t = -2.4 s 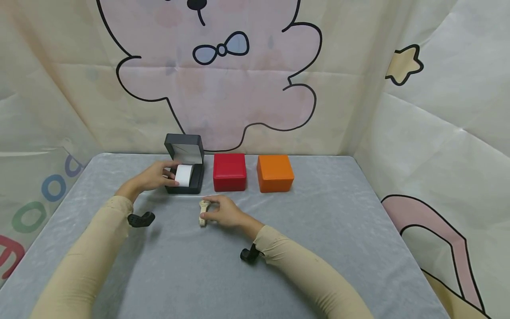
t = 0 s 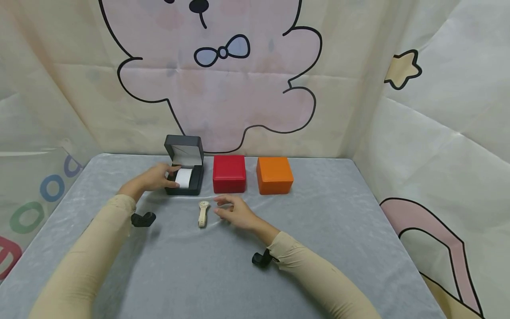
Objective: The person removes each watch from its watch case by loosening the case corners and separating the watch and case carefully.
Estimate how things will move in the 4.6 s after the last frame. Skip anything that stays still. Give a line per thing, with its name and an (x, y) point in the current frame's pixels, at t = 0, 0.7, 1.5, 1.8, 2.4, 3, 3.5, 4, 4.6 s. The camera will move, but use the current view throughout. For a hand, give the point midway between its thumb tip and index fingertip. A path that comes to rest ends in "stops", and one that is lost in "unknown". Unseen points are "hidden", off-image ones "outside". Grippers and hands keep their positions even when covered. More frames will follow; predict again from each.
left hand: (183, 176) (180, 172) (185, 175) (190, 176) (206, 172) (214, 165) (219, 164) (227, 165) (226, 169)
right hand: (216, 207) (221, 203) (231, 202) (235, 201) (242, 197) (246, 188) (247, 182) (243, 179) (241, 181)

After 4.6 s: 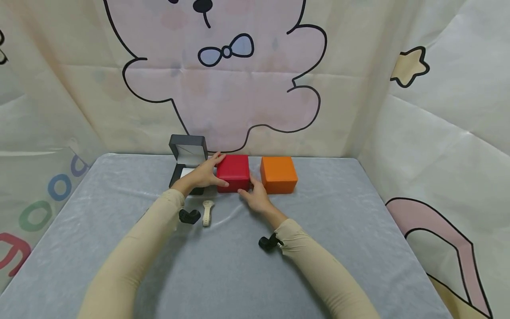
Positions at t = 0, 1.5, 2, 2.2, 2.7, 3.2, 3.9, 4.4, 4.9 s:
left hand: (230, 168) (230, 165) (230, 162) (230, 161) (230, 157) (229, 151) (229, 144) (227, 148) (223, 145)

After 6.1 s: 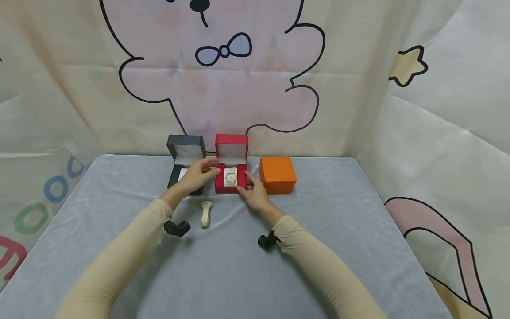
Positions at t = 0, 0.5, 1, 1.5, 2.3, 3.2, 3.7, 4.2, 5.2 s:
left hand: (222, 165) (230, 173) (232, 175) (232, 176) (233, 176) (234, 172) (230, 172) (228, 172) (222, 173)

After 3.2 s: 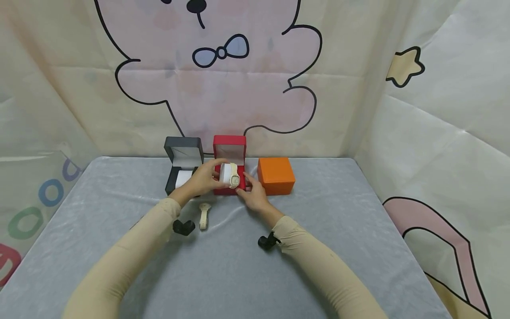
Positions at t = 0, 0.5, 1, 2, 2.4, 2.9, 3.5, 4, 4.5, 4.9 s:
cream watch with square face: (234, 179) (231, 177) (228, 177) (223, 176) (222, 181) (227, 186) (236, 192) (235, 194) (237, 198) (238, 199)
white watch cushion: (228, 175) (225, 175) (224, 176) (219, 177) (218, 182) (222, 185) (230, 191) (228, 192) (230, 196) (231, 197)
left hand: (232, 173) (228, 173) (226, 174) (220, 175) (219, 179) (223, 184) (232, 191) (230, 192) (234, 196) (235, 196)
right hand: (243, 181) (243, 181) (243, 181) (244, 181) (245, 183) (236, 188) (235, 193) (233, 195) stops

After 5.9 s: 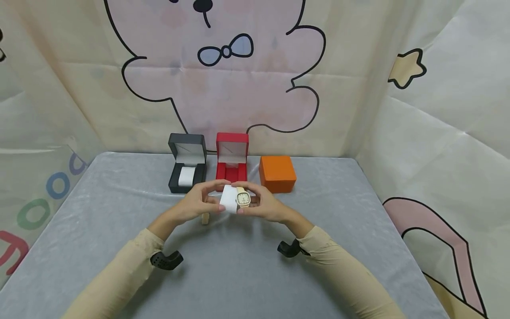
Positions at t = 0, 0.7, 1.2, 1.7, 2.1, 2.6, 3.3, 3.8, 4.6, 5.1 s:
cream watch with square face: (243, 198) (245, 193) (244, 194) (250, 190) (250, 192) (252, 191) (250, 193) stops
right hand: (237, 200) (239, 193) (242, 191) (251, 185) (251, 185) (253, 186) (249, 189) stops

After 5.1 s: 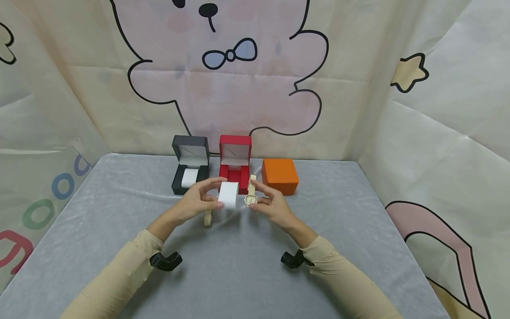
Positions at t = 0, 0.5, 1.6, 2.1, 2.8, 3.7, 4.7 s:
cream watch with square face: (251, 196) (250, 202) (253, 209) (252, 210) stops
white watch cushion: (229, 195) (230, 183) (231, 175) stops
left hand: (228, 193) (230, 181) (231, 174) stops
right hand: (253, 193) (252, 200) (255, 207) (254, 208) stops

